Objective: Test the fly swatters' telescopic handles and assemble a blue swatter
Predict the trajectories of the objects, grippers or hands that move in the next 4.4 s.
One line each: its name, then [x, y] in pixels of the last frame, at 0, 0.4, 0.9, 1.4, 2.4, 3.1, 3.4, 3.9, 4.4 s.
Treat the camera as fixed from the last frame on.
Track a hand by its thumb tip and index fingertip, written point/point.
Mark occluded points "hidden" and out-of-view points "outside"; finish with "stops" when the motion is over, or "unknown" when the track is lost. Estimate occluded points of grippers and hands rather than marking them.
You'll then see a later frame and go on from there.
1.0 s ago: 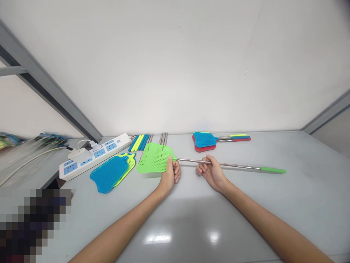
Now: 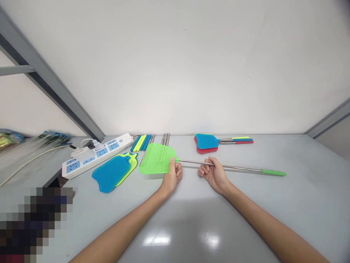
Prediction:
left hand: [175, 157]/[176, 175] [175, 158]/[180, 173] [185, 165]/[186, 165] [179, 159]/[179, 173] [180, 159]/[181, 172] [179, 157]/[178, 171] [182, 159]/[182, 172] [180, 160]/[185, 172] [184, 163]/[184, 177]
right hand: [210, 156]/[212, 170] [210, 156]/[212, 170] [207, 157]/[211, 170] [207, 159]/[214, 174] [203, 160]/[206, 177] [206, 161]/[213, 177] [203, 162]/[208, 179] [203, 161]/[210, 178] [204, 161]/[210, 173]

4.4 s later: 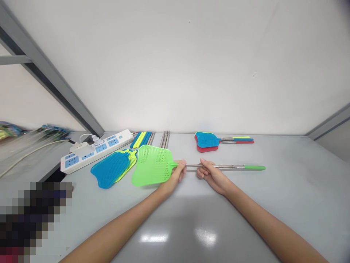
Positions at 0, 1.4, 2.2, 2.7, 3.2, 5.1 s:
green fly swatter with telescopic metal handle: [190, 165] [186, 171] [190, 176] [188, 169] [191, 172] [185, 177]
left hand: [184, 160]/[184, 174] [189, 164]/[190, 184] [191, 170]/[188, 188] [189, 163]/[188, 180] [192, 168]/[194, 184] [189, 171]/[193, 189]
right hand: [204, 159]/[210, 171] [207, 158]/[215, 174] [202, 165]/[210, 187] [204, 161]/[212, 174] [216, 153]/[220, 168] [205, 163]/[212, 181]

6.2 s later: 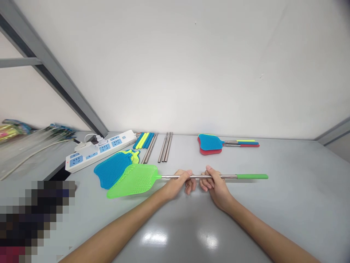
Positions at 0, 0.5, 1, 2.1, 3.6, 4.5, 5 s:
green fly swatter with telescopic metal handle: [188, 177] [186, 176] [186, 177] [190, 168] stops
left hand: [193, 171]/[196, 192] [196, 174]/[194, 186] [195, 173]/[196, 184] [174, 156]/[179, 168] [174, 155]/[172, 164] [176, 156]/[172, 164] [177, 156]/[172, 162]
right hand: [206, 167]/[214, 186] [202, 169]/[209, 183] [200, 170]/[204, 185] [209, 163]/[214, 177] stops

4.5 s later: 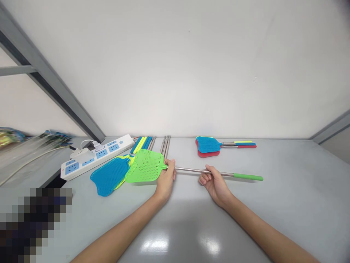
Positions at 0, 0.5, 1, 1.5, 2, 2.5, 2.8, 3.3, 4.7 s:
green fly swatter with telescopic metal handle: [189, 169] [190, 170] [188, 170] [189, 170] [188, 172] [185, 178] [184, 179] [187, 180] [190, 174]
left hand: [174, 160]/[170, 168] [175, 160]/[170, 166] [171, 159]/[169, 166] [171, 158]/[170, 168] [164, 161]/[168, 170] [161, 167]/[166, 175] [161, 170]/[166, 179] [166, 171]/[171, 181] [178, 165]/[182, 177]
right hand: [208, 165]/[213, 178] [208, 165]/[213, 178] [207, 166]/[213, 178] [208, 165]/[213, 178] [207, 168]/[209, 187] [207, 170]/[207, 193] [207, 172]/[213, 194] [206, 171]/[212, 195] [207, 165]/[210, 183]

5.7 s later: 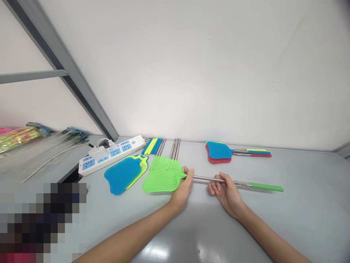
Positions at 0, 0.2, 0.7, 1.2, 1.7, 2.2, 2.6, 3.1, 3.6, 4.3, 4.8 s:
green fly swatter with telescopic metal handle: [203, 178] [204, 178] [204, 178] [203, 177] [203, 177] [203, 180] [204, 183] [207, 186] [209, 187] [205, 184] [202, 182]
left hand: [193, 168]/[188, 178] [193, 168]/[188, 177] [194, 168]/[188, 178] [188, 167]/[193, 178] [189, 167]/[194, 178] [197, 173]/[200, 188] [201, 176]/[202, 196] [204, 179]/[203, 198] [207, 181]/[204, 200] [208, 178]/[206, 195] [204, 176]/[202, 191]
right hand: [221, 171]/[223, 189] [221, 172]/[223, 189] [221, 172]/[223, 189] [221, 171]/[224, 188] [221, 170]/[225, 186] [220, 171]/[228, 188] [220, 173]/[228, 190] [219, 174]/[226, 195] [217, 176]/[218, 202] [213, 177]/[215, 196] [215, 177]/[215, 191]

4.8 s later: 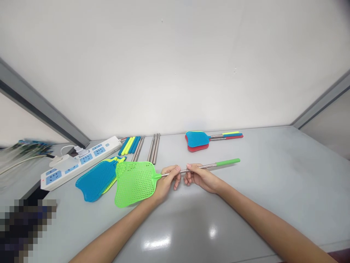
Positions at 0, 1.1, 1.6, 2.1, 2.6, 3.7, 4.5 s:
left hand: [180, 167]/[179, 181] [187, 173]/[183, 183] [184, 169]/[182, 184] [182, 169]/[182, 182] [178, 170]/[177, 180] [177, 166]/[181, 172] [179, 168]/[183, 185]
right hand: [189, 165]/[190, 178] [187, 172]/[190, 179] [186, 171]/[189, 179] [187, 168]/[188, 177] [189, 168]/[185, 169] [189, 167]/[191, 166] [189, 164]/[194, 174]

